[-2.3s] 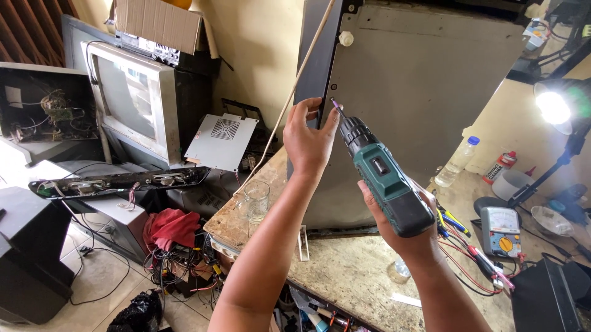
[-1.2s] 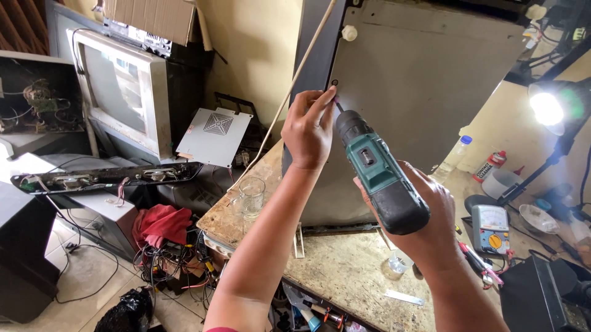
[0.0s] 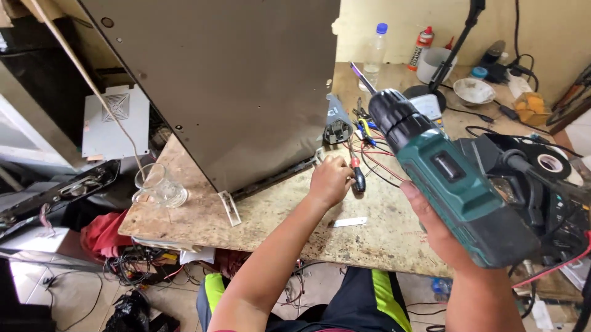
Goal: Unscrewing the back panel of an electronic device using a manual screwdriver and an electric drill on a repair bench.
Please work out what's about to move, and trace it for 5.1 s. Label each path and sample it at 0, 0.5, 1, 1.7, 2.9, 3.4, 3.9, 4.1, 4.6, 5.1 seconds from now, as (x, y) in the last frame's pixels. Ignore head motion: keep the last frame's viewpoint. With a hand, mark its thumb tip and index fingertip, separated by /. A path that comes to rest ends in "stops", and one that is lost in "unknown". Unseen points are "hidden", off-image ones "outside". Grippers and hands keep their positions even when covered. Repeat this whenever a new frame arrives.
green and black cordless drill: (448, 177) (316, 213) (240, 213) (233, 212) (236, 214) (245, 215) (335, 194) (376, 184) (343, 193) (231, 171)
left hand: (356, 182)/(352, 178) (293, 172)/(294, 174) (193, 154)/(201, 143) (198, 151)/(202, 141) (189, 138)/(199, 141) (198, 143)/(204, 141) (270, 169)/(273, 168) (318, 175)/(318, 173) (274, 138)/(287, 133) (169, 95)/(172, 79)
right hand: (407, 192)/(418, 174) (318, 224)/(325, 193) (260, 213)/(247, 193) (255, 210)/(241, 190) (258, 217)/(245, 192) (261, 222)/(253, 195) (325, 218)/(322, 210) (351, 210)/(360, 186) (326, 213)/(328, 200) (225, 190)/(229, 158)

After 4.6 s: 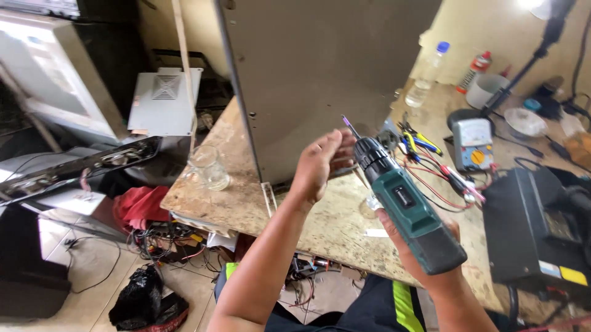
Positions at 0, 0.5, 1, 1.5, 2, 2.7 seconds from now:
green and black cordless drill: (404, 201) (310, 162) (287, 153) (288, 148) (295, 157) (467, 215)
left hand: (338, 137)/(349, 135) (259, 80)/(260, 66) (252, 74)/(255, 63) (247, 69)/(256, 61) (243, 58)/(258, 63) (262, 85)/(269, 83)
right hand: (383, 218)/(387, 206) (299, 179)/(312, 149) (285, 177)/(293, 142) (277, 173)/(291, 148) (281, 173)/(298, 153) (434, 226)/(456, 197)

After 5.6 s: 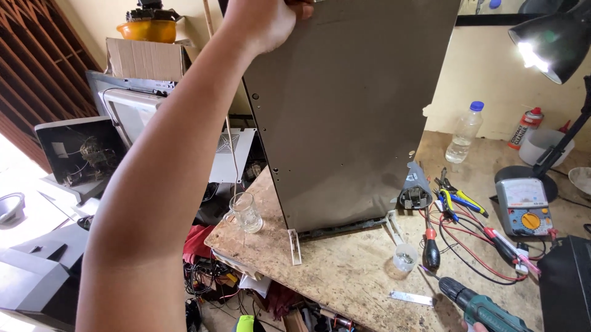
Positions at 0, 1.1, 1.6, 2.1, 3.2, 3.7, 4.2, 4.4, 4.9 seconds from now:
green and black cordless drill: hidden hidden (495, 327) outside (316, 286) (317, 287) (316, 288) (317, 288) (373, 309)
left hand: (301, 11)/(307, 10) (315, 14)/outside unknown

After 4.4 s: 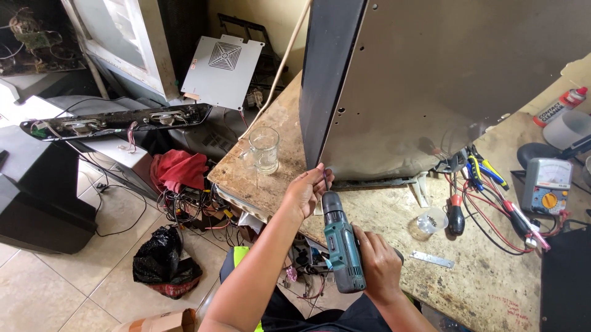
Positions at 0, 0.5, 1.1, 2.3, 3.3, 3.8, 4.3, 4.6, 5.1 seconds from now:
green and black cordless drill: (342, 244) (404, 273) (496, 308) (358, 248) (358, 247) (364, 256) (404, 295) (441, 309) (449, 311)
left hand: (324, 167)/(323, 169) (343, 184)/(339, 184) (440, 220)/(435, 212) (344, 206)/(338, 208) (348, 207)/(338, 203) (344, 205)/(339, 206) (378, 207)/(376, 204) (429, 211)/(423, 208) (449, 216)/(446, 206)
right hand: (358, 246)/(357, 225) (413, 270)/(416, 261) (471, 303)/(483, 308) (382, 244)/(372, 228) (378, 240)/(374, 233) (385, 250)/(378, 238) (422, 292)/(422, 270) (460, 311)/(460, 289) (467, 318)/(472, 293)

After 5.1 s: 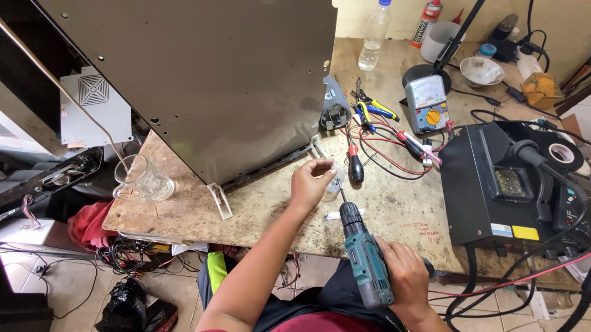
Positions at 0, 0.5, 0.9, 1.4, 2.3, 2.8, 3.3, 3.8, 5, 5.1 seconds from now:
green and black cordless drill: (365, 258) (378, 254) (380, 240) (336, 213) (323, 204) (324, 205) (324, 208) (331, 223) (391, 262) (379, 261)
small clear plastic cup of screws: (334, 181) (345, 182) (367, 182) stops
left hand: (337, 173)/(334, 164) (344, 182)/(337, 174) (342, 181)/(346, 180) (303, 174)/(305, 170) (297, 168)/(295, 161) (296, 169)/(294, 162) (299, 170)/(297, 163) (294, 166)/(297, 166) (269, 190)/(253, 184) (240, 203)/(209, 196)
right hand: (383, 258)/(377, 235) (393, 258)/(390, 232) (394, 232)/(392, 216) (352, 197)/(345, 190) (340, 191)/(332, 183) (339, 190)/(337, 187) (340, 193)/(337, 188) (351, 208)/(341, 200) (410, 279)/(403, 247) (396, 278)/(389, 244)

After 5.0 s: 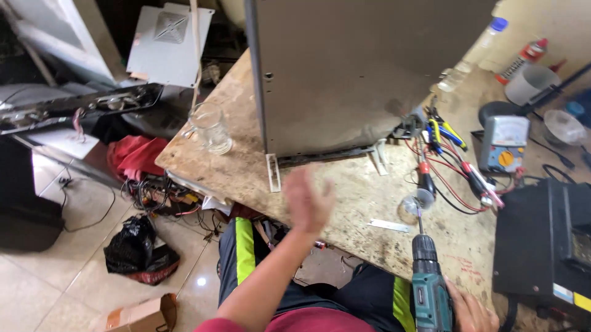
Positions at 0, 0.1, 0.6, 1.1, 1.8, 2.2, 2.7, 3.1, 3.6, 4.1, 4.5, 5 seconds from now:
green and black cordless drill: (428, 288) (417, 282) (305, 240) (283, 231) (281, 229) (279, 229) (281, 230) (283, 229) (285, 231) (306, 260) (367, 286) (462, 306)
left hand: (333, 179)/(320, 168) (295, 182)/(269, 166) (270, 189)/(251, 168) (267, 207)/(253, 189) (261, 205)/(249, 188) (262, 205)/(250, 188) (262, 205)/(251, 188) (264, 205)/(255, 189) (267, 207)/(255, 189) (274, 189)/(275, 173) (351, 191)/(356, 191) (434, 201)/(435, 193)
right hand: (445, 310)/(445, 277) (431, 305)/(433, 270) (321, 233)/(313, 216) (310, 216)/(298, 206) (308, 217)/(296, 206) (308, 218)/(296, 208) (309, 219)/(299, 208) (308, 217)/(301, 210) (312, 221)/(302, 211) (327, 249)/(318, 233) (387, 280)/(384, 261) (440, 299)/(451, 297)

